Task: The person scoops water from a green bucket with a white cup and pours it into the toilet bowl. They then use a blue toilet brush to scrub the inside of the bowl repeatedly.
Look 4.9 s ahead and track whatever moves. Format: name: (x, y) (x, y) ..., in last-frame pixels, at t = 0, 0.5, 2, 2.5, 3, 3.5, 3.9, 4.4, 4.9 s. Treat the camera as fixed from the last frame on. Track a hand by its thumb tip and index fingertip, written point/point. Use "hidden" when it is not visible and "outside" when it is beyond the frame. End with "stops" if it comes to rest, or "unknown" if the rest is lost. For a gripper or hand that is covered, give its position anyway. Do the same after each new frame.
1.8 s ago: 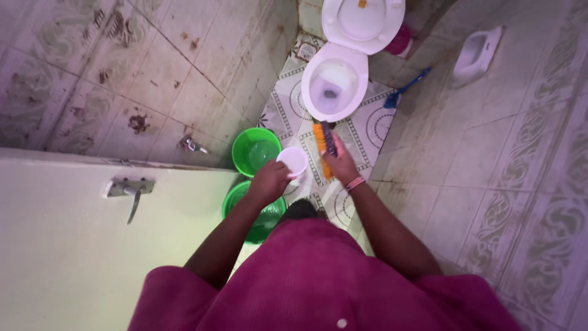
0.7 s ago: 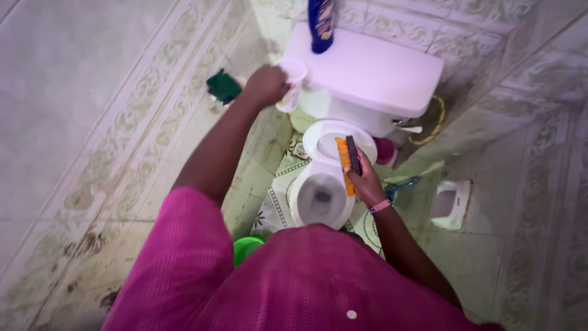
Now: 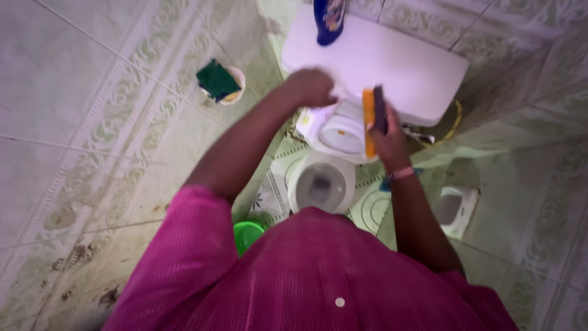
white plastic cup: (316, 115) (310, 104) (334, 168) (392, 114) (328, 178) (402, 169) (366, 182) (370, 152) (318, 188)
orange-bristled scrub brush: (374, 118) (391, 132) (394, 162) (423, 177) (395, 174) (454, 176) (411, 166) (381, 166) (404, 161)
left hand: (335, 103)/(323, 96) (308, 126)/(302, 119) (355, 163)/(350, 153) (384, 136)/(373, 127) (327, 189)/(320, 180) (416, 159)/(400, 153) (365, 195)/(361, 186) (404, 140)/(385, 134) (317, 186)/(306, 180)
right hand: (369, 123)/(383, 97) (385, 138)/(400, 114) (387, 166)/(403, 142) (416, 184)/(435, 162) (391, 181)/(400, 153) (446, 182)/(462, 157) (407, 174)/(420, 148) (378, 148)/(375, 134) (404, 157)/(406, 144)

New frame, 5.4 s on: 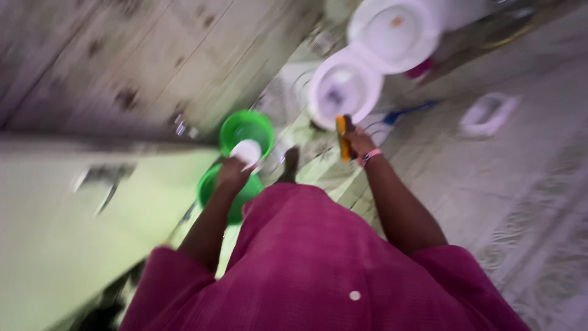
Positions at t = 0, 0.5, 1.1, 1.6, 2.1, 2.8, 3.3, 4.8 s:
white plastic cup: (246, 154) (242, 203) (269, 242) (258, 247) (257, 214) (259, 205) (265, 222) (377, 61)
orange-bristled scrub brush: (345, 136) (328, 174) (319, 215) (289, 224) (280, 212) (279, 211) (295, 228) (413, 128)
left hand: (255, 168)/(246, 165) (249, 215)/(247, 213) (272, 254)/(269, 250) (264, 256)/(260, 256) (260, 221)/(259, 220) (258, 213)/(258, 213) (263, 231)/(264, 229) (366, 75)/(364, 75)
right hand: (343, 133)/(342, 126) (325, 173)/(324, 162) (316, 214)/(316, 202) (288, 225)/(288, 214) (280, 212)/(282, 204) (277, 212)/(281, 206) (293, 226)/(297, 215) (411, 132)/(414, 122)

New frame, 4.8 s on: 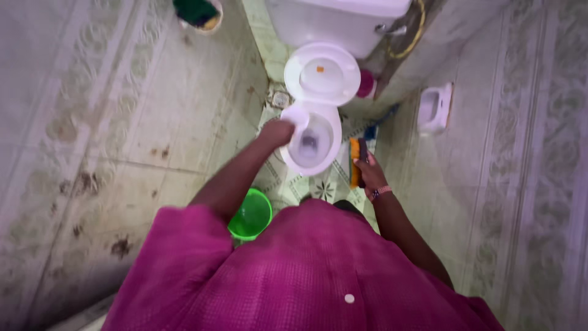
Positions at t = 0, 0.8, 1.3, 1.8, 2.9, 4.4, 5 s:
white plastic cup: (295, 120) (259, 91) (258, 10) (308, 38) (346, 3) (305, 122) (288, 122)
orange-bristled scrub brush: (357, 160) (343, 110) (321, 93) (328, 101) (361, 24) (362, 88) (394, 135)
left hand: (292, 136)/(291, 137) (256, 88)/(259, 87) (253, 20)/(253, 21) (301, 31)/(300, 37) outside (314, 103)/(309, 101) (292, 130)/(286, 126)
right hand: (356, 164)/(357, 154) (341, 109)/(343, 100) (319, 94)/(324, 86) (324, 98)/(330, 90) (360, 3)/outside (360, 90)/(362, 74) (390, 136)/(398, 121)

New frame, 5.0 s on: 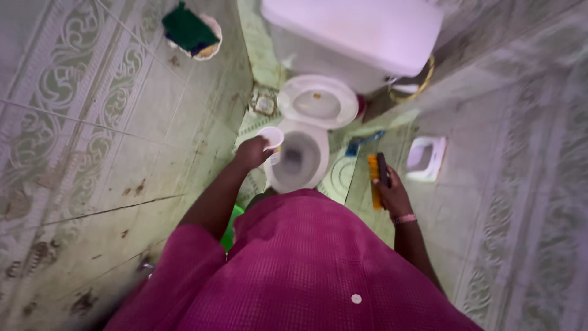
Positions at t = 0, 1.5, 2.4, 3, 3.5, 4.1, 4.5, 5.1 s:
white plastic cup: (271, 142) (239, 306) (233, 326) (242, 324) (259, 295) (259, 296) (256, 284) (283, 291)
orange-bristled scrub brush: (378, 177) (303, 252) (277, 273) (267, 278) (280, 266) (275, 277) (281, 282) (329, 288)
left hand: (274, 151)/(268, 144) (250, 323)/(249, 318) outside outside (264, 305)/(260, 303) (264, 303)/(262, 302) (256, 295)/(258, 294) (283, 311)/(286, 305)
right hand: (374, 180)/(383, 163) (302, 262)/(305, 236) (279, 280)/(278, 255) (267, 282)/(264, 260) (278, 267)/(280, 251) (274, 279)/(275, 264) (280, 286)/(281, 270) (328, 295)/(331, 270)

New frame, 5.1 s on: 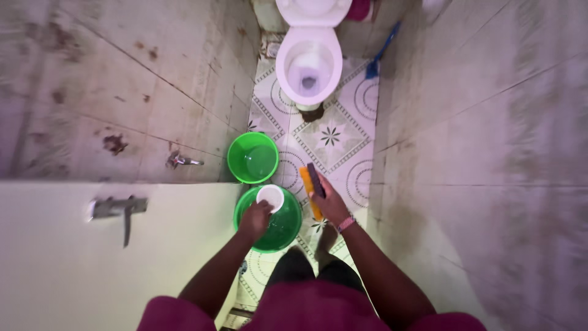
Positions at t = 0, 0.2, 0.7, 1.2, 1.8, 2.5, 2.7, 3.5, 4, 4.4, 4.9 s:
white plastic cup: (270, 198) (285, 185) (305, 131) (320, 28) (251, 66) (260, 72) (257, 71) (288, 91) (310, 78) (310, 69) (316, 39)
orange-bristled scrub brush: (312, 188) (331, 176) (366, 142) (376, 83) (336, 47) (320, 50) (321, 55) (345, 70) (366, 67) (372, 70) (360, 57)
left hand: (270, 216)/(273, 211) (285, 203)/(285, 202) (304, 144)/(301, 143) (317, 49)/(315, 46) (250, 78)/(251, 78) (256, 84)/(253, 84) (253, 84)/(251, 82) (277, 100)/(276, 98) (295, 86)/(296, 84) (305, 76)/(308, 72) (308, 54)/(305, 51)
right hand: (311, 194)/(317, 172) (328, 186)/(335, 162) (361, 142)/(369, 122) (373, 86)/(381, 70) (332, 46)/(341, 32) (316, 51)/(326, 37) (316, 55)/(327, 41) (340, 70)/(352, 57) (362, 67)/(375, 52) (367, 70)/(381, 55) (355, 57)/(368, 44)

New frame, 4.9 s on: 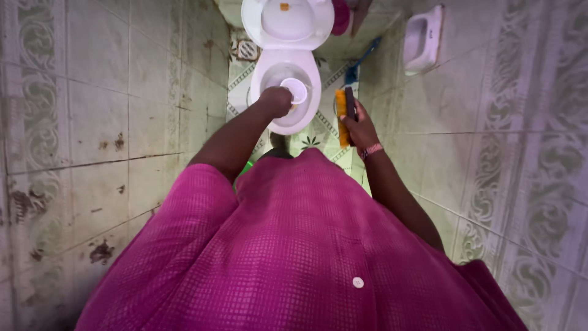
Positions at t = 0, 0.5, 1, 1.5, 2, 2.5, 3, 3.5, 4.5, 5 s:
white plastic cup: (293, 93) (269, 91) (260, 15) (252, 35) outside (229, 1) outside outside outside (347, 42)
orange-bristled scrub brush: (345, 115) (304, 59) (308, 29) (303, 12) (311, 14) (308, 1) (315, 8) outside outside (386, 13)
left hand: (289, 109)/(286, 105) (271, 93)/(269, 88) (258, 36)/(253, 34) (254, 29)/(250, 25) outside outside outside outside (286, 1)/outside (338, 50)/(339, 51)
right hand: (341, 119)/(348, 99) (300, 61)/(308, 41) (303, 30)/(310, 12) (299, 9)/outside (306, 13)/outside (305, 0)/outside (311, 9)/outside outside outside (381, 12)/outside

